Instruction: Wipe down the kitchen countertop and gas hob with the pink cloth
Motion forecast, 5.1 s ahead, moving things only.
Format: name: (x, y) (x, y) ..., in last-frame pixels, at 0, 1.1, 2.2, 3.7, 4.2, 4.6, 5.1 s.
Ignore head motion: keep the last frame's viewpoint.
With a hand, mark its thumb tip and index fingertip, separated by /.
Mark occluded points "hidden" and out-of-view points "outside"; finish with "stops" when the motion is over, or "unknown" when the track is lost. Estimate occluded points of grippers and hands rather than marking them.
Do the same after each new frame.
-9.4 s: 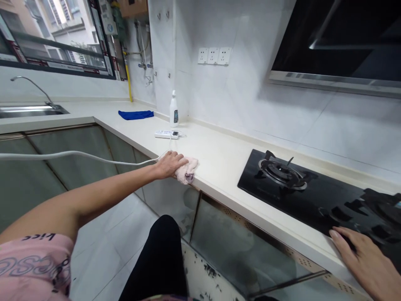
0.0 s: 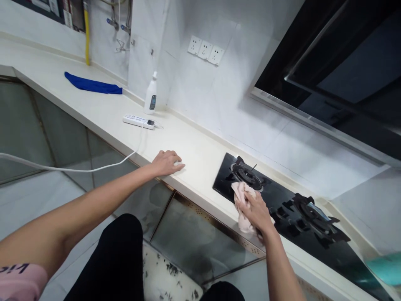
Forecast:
pink cloth: (244, 206) (258, 230) (194, 191) hidden (204, 183) (217, 185) (202, 171)
left hand: (185, 165)/(181, 164) (180, 153)/(176, 159) (182, 157)/(179, 162) unknown
right hand: (238, 201)/(241, 193) (258, 226)/(259, 228) (188, 195)/(191, 182) unknown

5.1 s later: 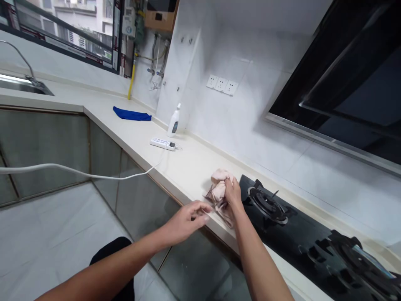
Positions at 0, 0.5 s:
left hand: (209, 218)/(212, 214) (221, 196)/(218, 181)
right hand: (224, 179)/(221, 177) (248, 225)/(246, 219)

